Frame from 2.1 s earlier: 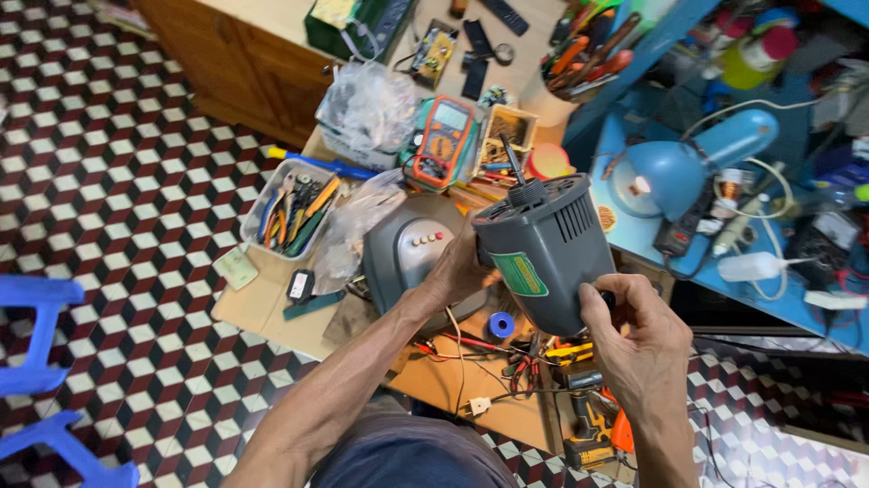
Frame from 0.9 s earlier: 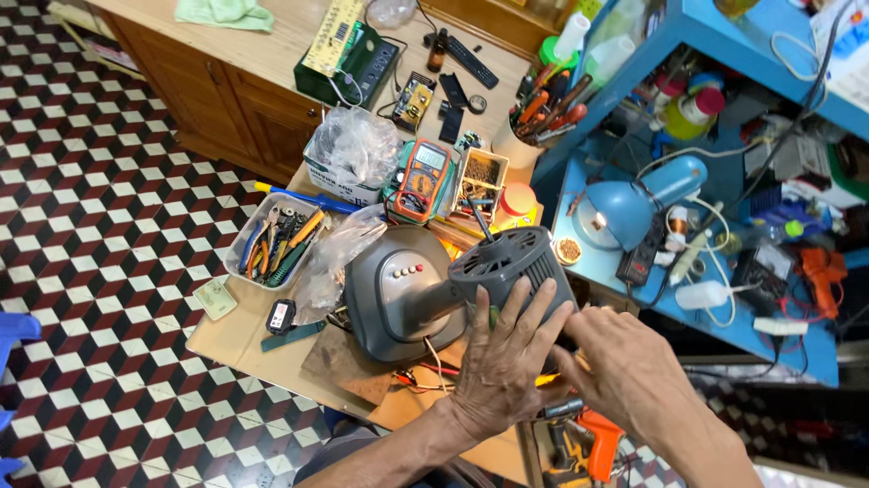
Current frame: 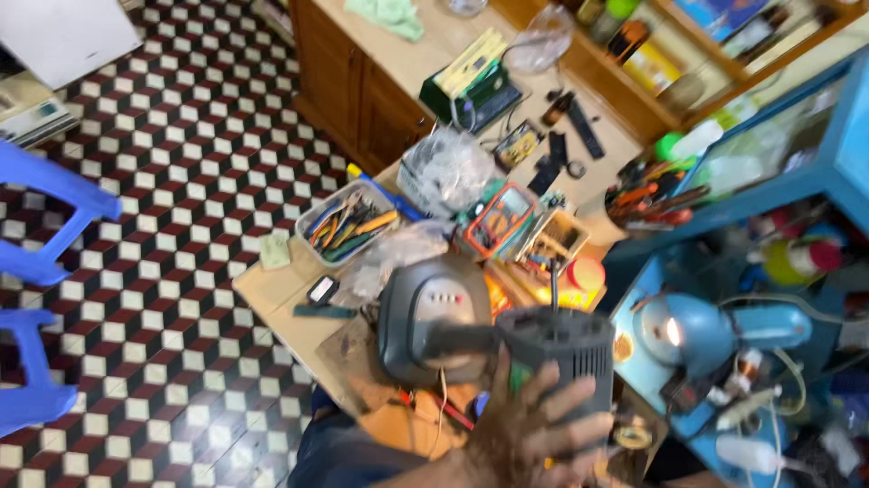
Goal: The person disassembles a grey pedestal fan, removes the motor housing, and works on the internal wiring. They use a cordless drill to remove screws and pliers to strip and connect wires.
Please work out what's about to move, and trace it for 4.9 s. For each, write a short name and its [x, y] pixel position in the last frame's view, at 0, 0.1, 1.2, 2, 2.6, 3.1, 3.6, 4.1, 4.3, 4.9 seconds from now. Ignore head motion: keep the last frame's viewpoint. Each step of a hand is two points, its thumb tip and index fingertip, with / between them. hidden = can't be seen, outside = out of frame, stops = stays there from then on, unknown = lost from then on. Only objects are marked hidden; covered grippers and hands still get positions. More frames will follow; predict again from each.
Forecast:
grey pedestal fan body: [455, 332] [454, 318] [524, 313] [519, 319] [514, 304] [522, 303] [505, 290] [506, 295] [484, 298] [495, 332]
grey motor housing cover: [557, 366] [556, 349] [562, 375] [552, 374] [501, 369] [504, 365] [499, 381] [502, 387] [516, 384] [549, 392]
small black fan knob: hidden [833, 471] [619, 410] [606, 410] [599, 413] [582, 384] [558, 338] hidden hidden hidden
left hand: [592, 460]/[602, 430] [587, 435]/[596, 402] [566, 457]/[565, 397] [552, 463]/[566, 431] [492, 443]/[475, 387] [499, 415]/[500, 389] [480, 381]/[483, 373] [496, 371]/[494, 354] [493, 362]/[492, 332] [539, 370]/[514, 310]
right hand: [629, 471]/[631, 454] [696, 480]/[698, 474] [637, 418]/[615, 409] [615, 415]/[602, 408] [601, 425]/[602, 417] [584, 390]/[575, 380] [559, 345]/[558, 336] [542, 350]/[543, 352] [564, 357]/[570, 345] [578, 438]/[563, 376]

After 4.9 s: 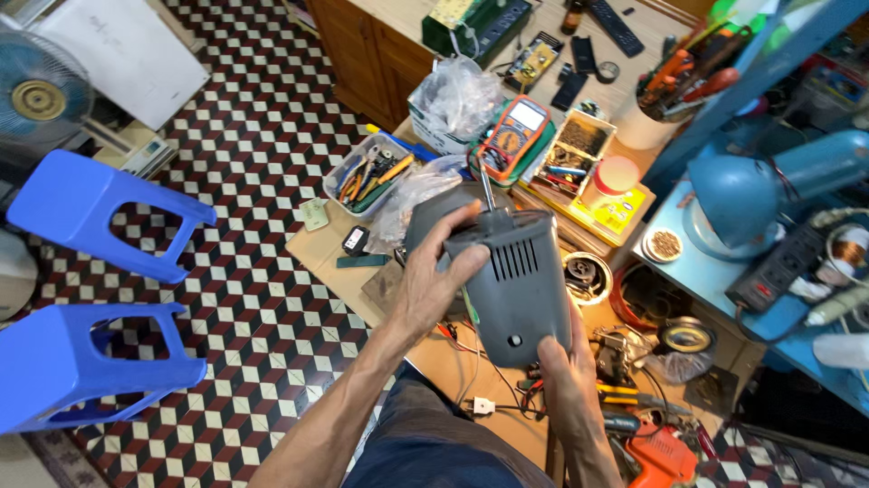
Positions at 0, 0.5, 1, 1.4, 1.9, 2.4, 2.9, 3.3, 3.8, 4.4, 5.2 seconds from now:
grey pedestal fan body: [455, 233] [467, 276] [482, 269] [501, 264] [504, 258] [527, 263] [552, 273] [549, 264] [538, 256] [576, 249] [534, 252]
grey motor housing cover: [516, 291] [521, 238] [530, 207] [547, 185] [564, 190] [582, 190] [585, 186] [587, 175] [574, 173] [560, 167] [516, 155]
orange soldering gun: [660, 455] [660, 455] [660, 455] [660, 455] [660, 455] [660, 455] [660, 455] [673, 447] [703, 450] [721, 368] [721, 394]
left hand: [481, 256]/[473, 210] [481, 176]/[486, 197] [492, 142]/[500, 170] [507, 121]/[514, 143] [534, 128]/[530, 151] [565, 128]/[549, 135] [581, 139]/[558, 134] [584, 133]/[562, 125] [565, 112]/[541, 125] [561, 101]/[537, 111] [488, 99]/[503, 119]
right hand: [546, 337]/[554, 288] [565, 270]/[554, 246] [585, 225]/[561, 210] [600, 199]/[568, 187] [622, 205]/[591, 189] outside/[806, 388] [582, 444]/[605, 439] [631, 469]/[661, 484] [662, 471]/[707, 484] [678, 399]/[710, 389] [566, 427]/[550, 424]

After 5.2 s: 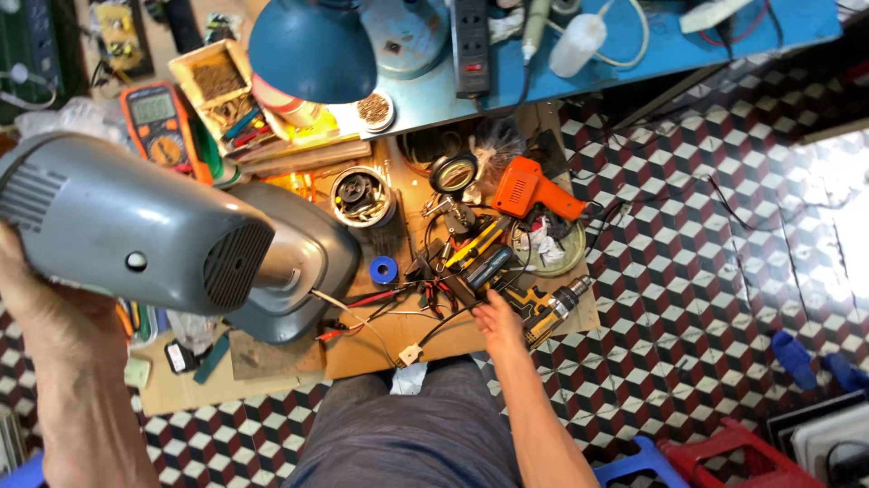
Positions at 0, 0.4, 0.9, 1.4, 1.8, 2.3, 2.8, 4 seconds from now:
grey pedestal fan body: [282, 264] [293, 275] [287, 278] [248, 309] [193, 343] [187, 345] [184, 324] [193, 320]
grey motor housing cover: [136, 228] [156, 239] [144, 245] [189, 223] [133, 236] [100, 223] [71, 200] [87, 195]
yellow and black cordless drill: [540, 304] [540, 304] [537, 306] [606, 361] [604, 365] [442, 437] [429, 407] [404, 399]
white power plug: [410, 354] [429, 328] [404, 328] stops
left hand: outside/[64, 222] [14, 253]/[89, 229] [7, 259]/[83, 223] [18, 220]/[59, 176] outside/[63, 221] outside/[7, 201] outside/[8, 203] outside/[26, 199]
right hand: [497, 293]/[489, 299] [444, 256]/[440, 258] [522, 282]/[506, 288] [548, 315]/[537, 303] [545, 357]/[541, 321] [408, 381]/[415, 334] [400, 356]/[403, 317] [380, 341]/[376, 314]

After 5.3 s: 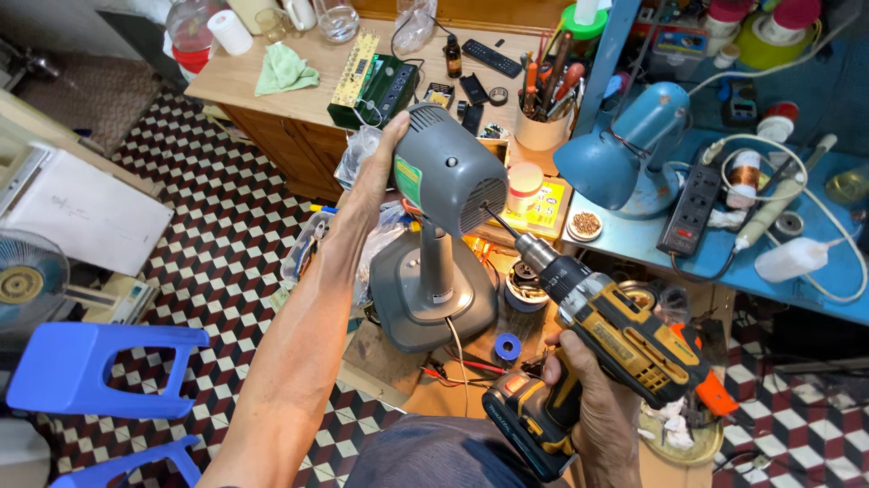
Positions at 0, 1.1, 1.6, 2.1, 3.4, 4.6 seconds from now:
grey pedestal fan body: [436, 260] [437, 261] [433, 258] [415, 267] [415, 267] [437, 279]
grey motor housing cover: [448, 169] [450, 166] [457, 165] [448, 190] [448, 190] [447, 177]
yellow and black cordless drill: [604, 355] [608, 362] [622, 373] [625, 366] [633, 367] [626, 361]
left hand: [397, 120]/[413, 142] [399, 117]/[419, 139] [397, 121]/[419, 155] [454, 276]/[465, 280] [494, 262]/[503, 256] [487, 238]/[500, 214]
right hand: [567, 336]/[566, 331] [574, 343]/[578, 322] [591, 354]/[595, 331] [594, 349]/[597, 329] [600, 355]/[601, 329] [601, 357]/[595, 336]

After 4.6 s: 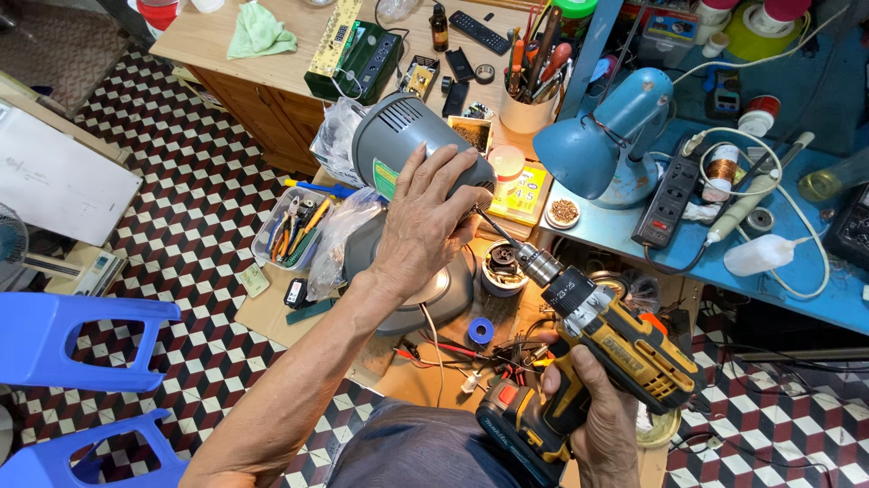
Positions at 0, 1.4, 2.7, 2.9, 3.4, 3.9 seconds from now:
grey pedestal fan body: [414, 264] [479, 273] [438, 253] [415, 236] [427, 253] [462, 264]
grey motor housing cover: [428, 156] [453, 180] [453, 192] [447, 187] [451, 184] [463, 201]
yellow and black cordless drill: [604, 352] outside [652, 454] stops
left hand: [468, 223]/[482, 199] [514, 247]/[508, 234] [505, 250]/[513, 193] [502, 255]/[515, 192] [486, 245]/[489, 183] [463, 223]/[464, 179]
right hand: [579, 350]/[575, 326] outside/[634, 482] [624, 368]/[623, 364] [554, 271]/[527, 262] [591, 353]/[583, 339] [582, 440]/[585, 436]

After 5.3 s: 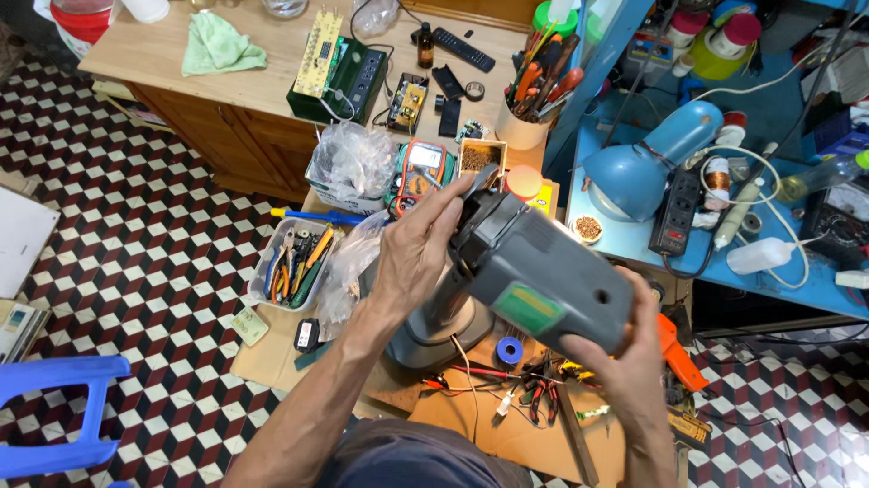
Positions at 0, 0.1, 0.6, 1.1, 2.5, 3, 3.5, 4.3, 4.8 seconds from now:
grey pedestal fan body: [445, 298] [443, 294] [467, 295] [479, 284] [482, 293] [489, 273] [482, 277] [428, 270] [429, 267]
grey motor housing cover: [550, 282] [602, 315] [568, 424] [582, 427] [582, 430] [649, 460] [643, 441] hidden hidden
left hand: [456, 207]/[465, 178] [456, 202]/[465, 173] [480, 177]/[489, 151] [472, 136]/[479, 114] [463, 146]/[471, 123] [461, 134]/[469, 113] [466, 133]/[474, 112] [447, 139]/[452, 114] [449, 137]/[453, 114]
right hand: [570, 345]/[618, 280] [623, 361]/[666, 305] [563, 435]/[626, 420] [571, 435]/[642, 425] [557, 442]/[618, 423] [629, 452]/[704, 464] [631, 442]/[690, 424] [476, 220]/[480, 212] [477, 220]/[484, 215]

